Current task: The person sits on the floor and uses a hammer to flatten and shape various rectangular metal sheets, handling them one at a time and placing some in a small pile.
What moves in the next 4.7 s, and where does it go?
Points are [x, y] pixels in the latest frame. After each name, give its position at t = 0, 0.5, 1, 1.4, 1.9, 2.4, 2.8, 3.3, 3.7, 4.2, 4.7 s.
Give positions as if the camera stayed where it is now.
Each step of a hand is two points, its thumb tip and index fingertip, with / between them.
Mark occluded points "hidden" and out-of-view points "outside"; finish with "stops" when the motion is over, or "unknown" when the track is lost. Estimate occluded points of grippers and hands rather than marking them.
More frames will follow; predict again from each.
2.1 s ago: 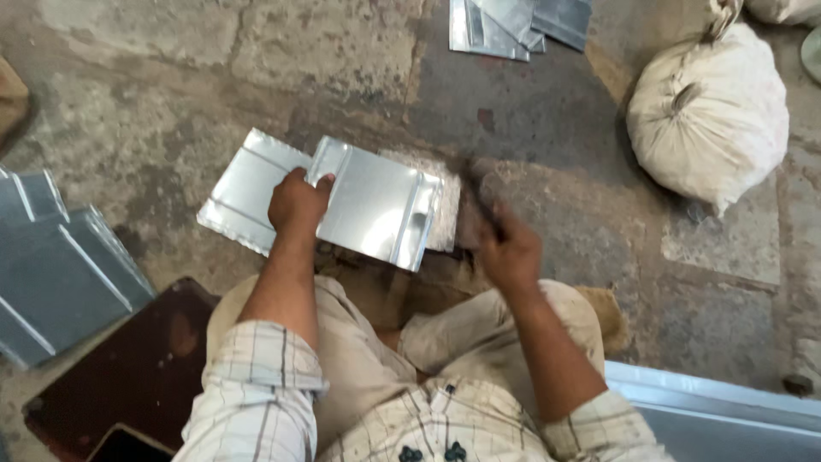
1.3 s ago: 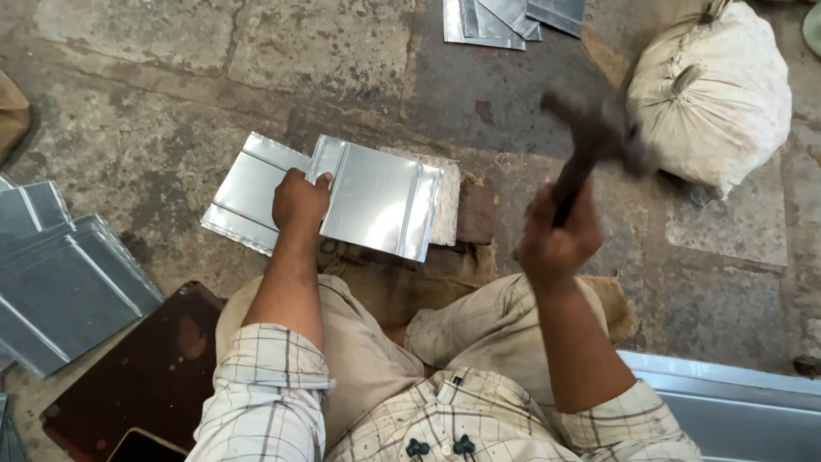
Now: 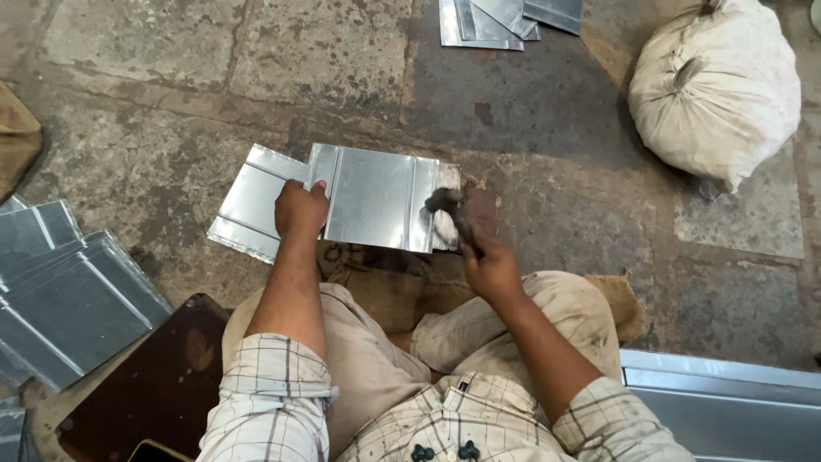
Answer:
dark metal hammer: [459, 222] [469, 221] [481, 217] [551, 190] [554, 182] [507, 201] [472, 219] [572, 166] [449, 244] [608, 257] [656, 194]
left hand: [322, 183]/[301, 188] [322, 182]/[301, 186] [322, 181]/[302, 186] [321, 181]/[301, 185] [321, 180]/[302, 185] [323, 179]/[301, 183] [331, 180]/[302, 183] [347, 180]/[315, 190] stops
right hand: [459, 239]/[466, 217] [461, 241]/[465, 231] [478, 236]/[490, 215] [523, 222]/[533, 208] [528, 218]/[535, 204] [496, 236]/[510, 211] [473, 251]/[480, 241] [557, 209]/[574, 181] [457, 261]/[459, 241] [555, 268]/[553, 254] [597, 256]/[592, 209]

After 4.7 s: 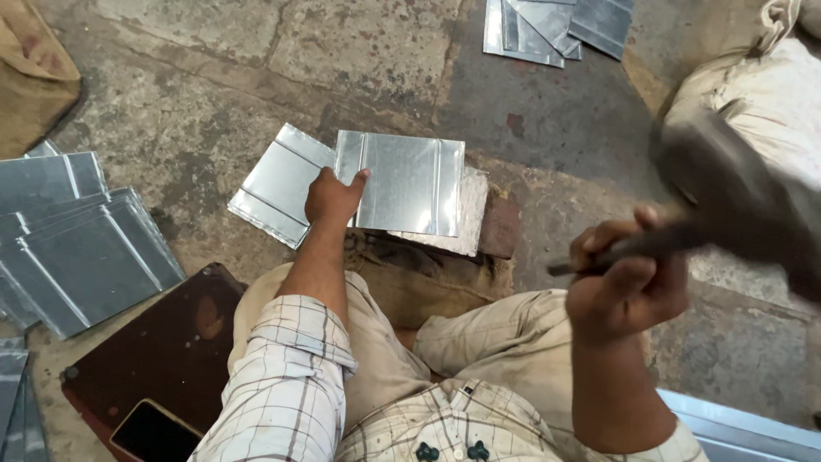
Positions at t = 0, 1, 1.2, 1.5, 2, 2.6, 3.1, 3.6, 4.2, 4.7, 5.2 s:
rectangular ribbed metal sheet: [399, 182] [399, 187] [400, 188] [402, 186] [403, 191] [404, 192] [402, 192] [404, 195] stops
dark metal hammer: [693, 228] [483, 205] [704, 225] [455, 241] [553, 268] [577, 264] [739, 236] [568, 153] [563, 153] [479, 205] [480, 214]
right hand: [623, 281]/[624, 234] [494, 238]/[504, 224] [637, 274]/[641, 228] [467, 262]/[470, 245] [508, 263]/[509, 243] [522, 262]/[532, 237] [644, 276]/[655, 239] [565, 217]/[570, 195] [559, 209]/[562, 190] [487, 231]/[492, 221] [483, 232]/[489, 224]

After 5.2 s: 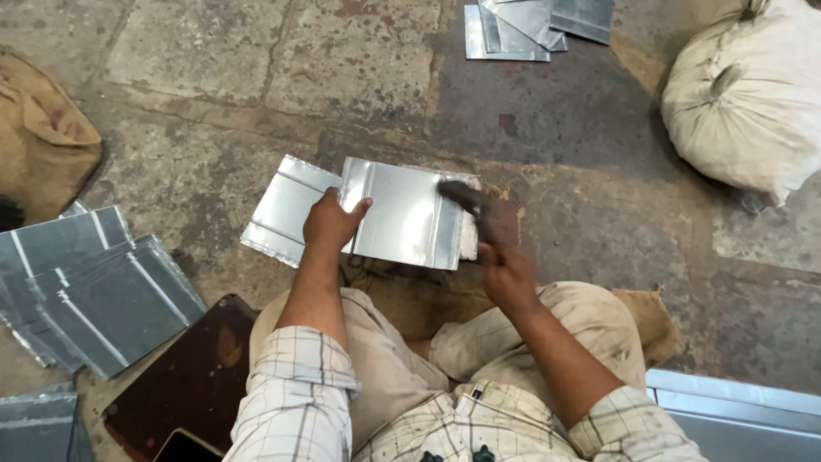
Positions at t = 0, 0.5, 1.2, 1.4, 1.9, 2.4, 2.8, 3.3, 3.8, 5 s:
rectangular ribbed metal sheet: [402, 213] [399, 216] [394, 216] [395, 217] [395, 216] [395, 216] [395, 214] [398, 215] [399, 214] [389, 196]
dark metal hammer: [477, 218] [663, 202] [534, 211] [473, 190] [471, 203] [618, 158] [490, 131] [463, 194] [477, 188] [477, 244]
left hand: [372, 202]/[333, 191] [370, 205]/[331, 194] [366, 205]/[328, 196] [366, 205]/[327, 194] [367, 204]/[328, 192] [367, 205]/[328, 194] [369, 206]/[331, 192] [369, 204]/[332, 193] [361, 200]/[340, 207] [342, 186]/[340, 199]
right hand: [482, 236]/[487, 226] [582, 231]/[593, 201] [515, 225]/[520, 206] [476, 203]/[487, 193] [473, 216]/[475, 211] [565, 199]/[568, 165] [499, 169]/[513, 147] [471, 218]/[477, 209] [483, 207]/[489, 193] [488, 268]/[494, 258]

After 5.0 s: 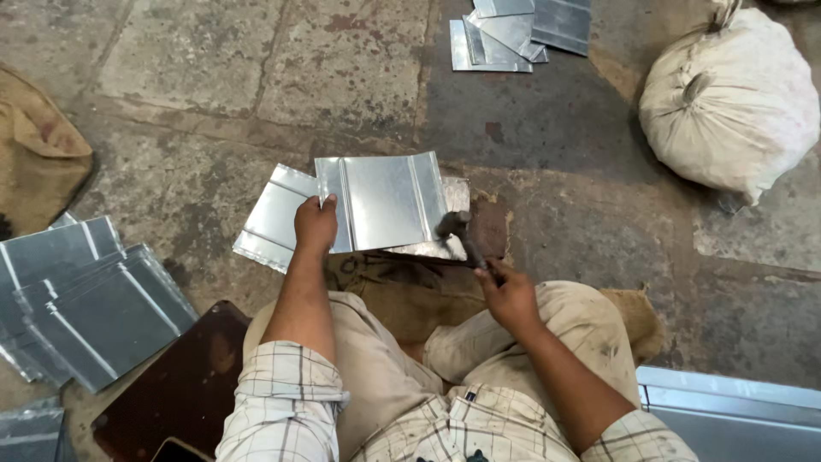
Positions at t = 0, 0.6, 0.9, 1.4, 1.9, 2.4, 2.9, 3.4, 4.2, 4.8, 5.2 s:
rectangular ribbed metal sheet: [381, 201] [396, 222] [399, 227] [385, 208] [380, 199] [380, 198] [381, 198] [388, 202] [391, 207] [393, 207] [397, 211]
dark metal hammer: [468, 246] [494, 265] [493, 265] [502, 251] [693, 272] [633, 126] [506, 198] [458, 252] [487, 198] [483, 207] [625, 265]
left hand: [334, 192]/[333, 205] [335, 229]/[346, 204] [331, 218]/[329, 202] [358, 195]/[328, 211] [360, 199]/[325, 216] [360, 198]/[324, 215] [360, 197]/[325, 214] [365, 200]/[333, 217] stops
right hand: [479, 269]/[485, 260] [492, 249]/[480, 264] [490, 248]/[478, 263] [490, 253]/[489, 257] [620, 267]/[620, 253] [598, 208]/[613, 177] [506, 231]/[509, 224] [491, 253]/[492, 248] [494, 230]/[502, 210] [492, 237]/[499, 223] [554, 260]/[552, 242]

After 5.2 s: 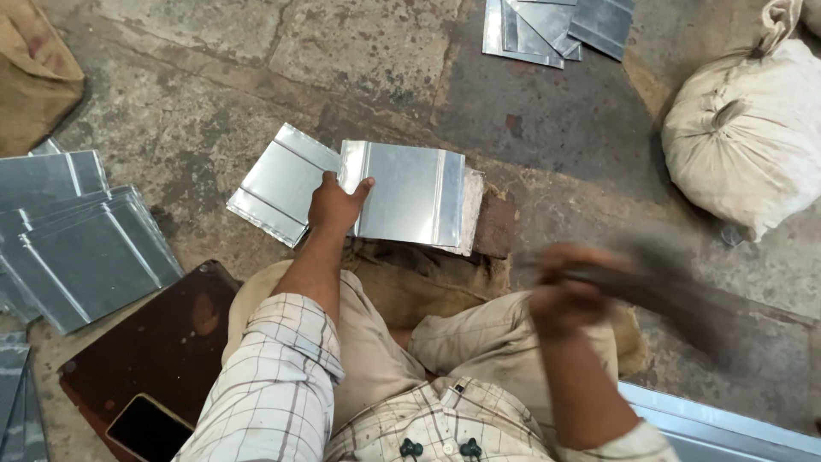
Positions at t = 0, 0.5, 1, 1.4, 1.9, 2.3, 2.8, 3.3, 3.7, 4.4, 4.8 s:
rectangular ribbed metal sheet: [402, 193] [403, 196] [404, 199] [404, 198] [405, 204] [406, 206] [403, 209] [402, 210] stops
dark metal hammer: [635, 289] [753, 240] [590, 141] [463, 237] [682, 296] [607, 140] [495, 200] [484, 226] [754, 200] [780, 258] [533, 150]
left hand: [374, 181]/[334, 179] [375, 182]/[334, 178] [375, 184]/[337, 180] [376, 183]/[337, 182] [376, 189]/[337, 185] [376, 193]/[338, 185] [377, 192]/[336, 181] [376, 196]/[334, 184] [375, 198]/[335, 188] stops
right hand: [563, 272]/[564, 253] [671, 267]/[684, 233] [580, 209]/[576, 193] [482, 250]/[489, 236] [599, 281]/[597, 258] [586, 217]/[597, 190] [504, 230]/[502, 227] [494, 243]/[498, 234] [658, 256]/[681, 207] [651, 267]/[655, 228] [537, 204]/[538, 191]

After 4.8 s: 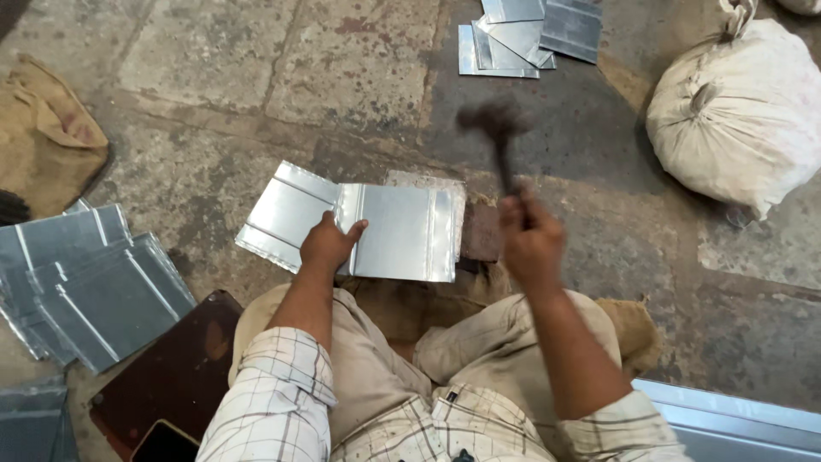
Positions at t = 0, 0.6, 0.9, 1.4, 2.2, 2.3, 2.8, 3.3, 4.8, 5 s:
dark metal hammer: [502, 154] [487, 169] [665, 206] [556, 115] [462, 199] [472, 209] [504, 229] [489, 184] [565, 217] [641, 226]
left hand: [368, 223]/[331, 218] [369, 224]/[329, 215] [369, 226]/[329, 219] [368, 227]/[330, 221] [363, 224]/[328, 221] [360, 219]/[331, 220] [330, 211]/[328, 223] [350, 219]/[327, 229] [325, 219]/[324, 188] [335, 212]/[333, 205]
right hand: [511, 204]/[513, 192] [495, 212]/[499, 202] [566, 228]/[570, 205] [533, 195]/[542, 165] [470, 215]/[475, 209] [479, 219]/[480, 225] [494, 233]/[492, 245] [481, 220]/[492, 201] [534, 255]/[553, 238] [575, 257]/[627, 249]

